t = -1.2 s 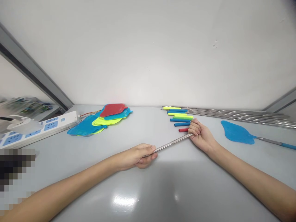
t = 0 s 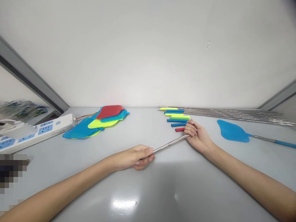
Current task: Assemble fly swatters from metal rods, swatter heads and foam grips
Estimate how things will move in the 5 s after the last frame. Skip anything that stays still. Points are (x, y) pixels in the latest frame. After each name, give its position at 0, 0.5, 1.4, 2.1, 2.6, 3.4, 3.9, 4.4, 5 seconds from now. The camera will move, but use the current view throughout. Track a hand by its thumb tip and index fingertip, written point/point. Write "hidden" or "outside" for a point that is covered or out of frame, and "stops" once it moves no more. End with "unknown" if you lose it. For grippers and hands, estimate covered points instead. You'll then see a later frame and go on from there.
telescopic metal rod: (169, 144) (170, 143) (170, 142) (171, 143) (171, 143) (170, 144) (176, 145) (173, 155) (173, 158)
left hand: (155, 149)/(149, 162) (154, 147)/(147, 160) (153, 146)/(150, 160) (154, 147)/(151, 162) (155, 149)/(153, 164) (155, 149)/(154, 164) (158, 161)/(156, 174) (155, 167)/(150, 178) (152, 172)/(151, 180)
right hand: (190, 121)/(195, 125) (190, 120)/(194, 124) (191, 120)/(194, 124) (190, 121)/(193, 123) (190, 122)/(193, 124) (190, 122)/(195, 124) (199, 119)/(205, 126) (197, 125)/(208, 137) (196, 129)/(205, 143)

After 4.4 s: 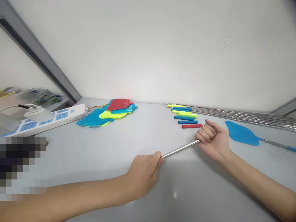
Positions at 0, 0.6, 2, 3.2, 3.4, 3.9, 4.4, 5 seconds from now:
telescopic metal rod: (179, 149) (179, 152) (174, 152) (181, 141) (181, 141) (181, 140) (181, 139) (178, 142)
left hand: (161, 158)/(156, 168) (158, 163)/(156, 171) (160, 162)/(156, 168) (167, 149)/(165, 159) (167, 150)/(165, 160) (167, 146)/(156, 158) (164, 144)/(157, 158) (161, 147)/(155, 161)
right hand: (206, 122)/(215, 135) (204, 126)/(212, 140) (195, 127)/(204, 138) (202, 120)/(210, 128) (203, 120)/(210, 128) (205, 119)/(212, 126) (205, 119)/(213, 126) (205, 122)/(212, 131)

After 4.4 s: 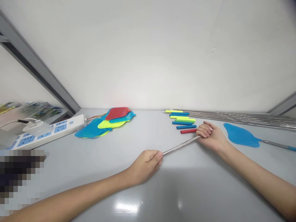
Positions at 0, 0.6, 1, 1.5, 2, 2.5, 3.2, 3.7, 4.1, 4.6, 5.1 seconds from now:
telescopic metal rod: (180, 146) (178, 149) (177, 150) (178, 149) (181, 150) (181, 152) (179, 155) (178, 157) (178, 155) (178, 154) (178, 153)
left hand: (164, 152)/(158, 167) (161, 155)/(155, 170) (160, 155)/(153, 170) (161, 155)/(153, 169) (163, 159)/(155, 171) (164, 161)/(154, 173) (165, 160)/(157, 173) (166, 160)/(158, 174) (166, 159)/(160, 174) (166, 157)/(161, 172) (166, 158)/(160, 171)
right hand: (203, 124)/(212, 130) (203, 127)/(211, 135) (204, 127)/(212, 136) (207, 125)/(215, 136) (210, 122)/(219, 134) (210, 124)/(217, 138) (205, 128)/(212, 142) (201, 131)/(208, 145) (198, 132)/(205, 144) (197, 131)/(205, 141) (198, 129)/(206, 138)

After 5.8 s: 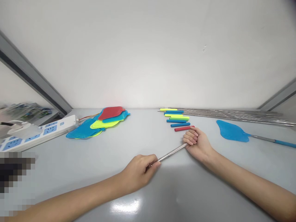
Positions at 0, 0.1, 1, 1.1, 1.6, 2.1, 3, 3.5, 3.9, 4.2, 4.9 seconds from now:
telescopic metal rod: (172, 153) (171, 153) (172, 155) (172, 155) (170, 158) (169, 158) (170, 157) (172, 157) (172, 157) (171, 158) (170, 163)
left hand: (160, 163)/(152, 171) (159, 164)/(152, 171) (153, 165)/(150, 173) (152, 164)/(149, 173) (154, 164)/(150, 173) (154, 164)/(150, 173) (159, 166)/(154, 173) (157, 168)/(153, 175) (155, 164)/(152, 172) (155, 166)/(152, 173) (161, 174)/(155, 177)

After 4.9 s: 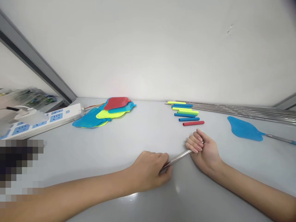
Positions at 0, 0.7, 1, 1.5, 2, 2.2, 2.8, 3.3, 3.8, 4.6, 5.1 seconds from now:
telescopic metal rod: (179, 157) (179, 155) (178, 154) (181, 147) (184, 151) (183, 150) (182, 150) (182, 148) (185, 134) (191, 129) (195, 127)
red swatter head: (117, 103) (117, 103) (117, 103) (117, 103) (117, 103) (118, 101) (121, 104) (124, 105) (131, 101) (148, 127) (150, 127)
left hand: (169, 167)/(163, 169) (164, 169)/(161, 170) (163, 166)/(160, 170) (172, 157)/(167, 166) (134, 104)/(136, 108) (123, 101)/(123, 95) (125, 108)/(122, 102) (127, 110)/(121, 101) (121, 112)/(135, 100) (152, 138)/(151, 117) (154, 140)/(150, 116)
right hand: (197, 130)/(203, 142) (195, 131)/(199, 140) (194, 130)/(194, 136) (186, 131)/(181, 144) (186, 130)/(185, 144) (186, 130)/(184, 143) (186, 130)/(184, 142) (187, 129)/(184, 142) (195, 127)/(186, 132) (193, 128)/(186, 124) (196, 126)/(191, 122)

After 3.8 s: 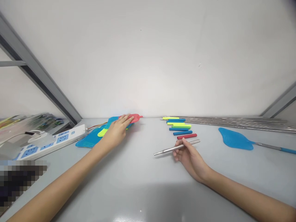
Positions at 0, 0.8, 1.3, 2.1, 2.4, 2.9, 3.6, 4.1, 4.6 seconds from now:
telescopic metal rod: (177, 147) (183, 142) (187, 140) (186, 139) (185, 139) (184, 144) (187, 148) (186, 140) (185, 140)
red swatter head: (130, 120) (145, 142) (147, 143) (151, 148) (151, 149) (149, 146) (150, 148) stops
left hand: (122, 130)/(134, 119) (149, 153)/(148, 133) (150, 155)/(147, 132) (154, 166)/(155, 137) (153, 169)/(156, 140) (151, 165)/(155, 138) (152, 168)/(157, 141) stops
right hand: (185, 140)/(178, 145) (184, 141)/(178, 138) (187, 139)/(183, 136) (192, 135)/(187, 138) (191, 135)/(185, 138) (190, 136)/(184, 142) (191, 136)/(186, 144) (193, 135)/(188, 139) (190, 135)/(186, 139)

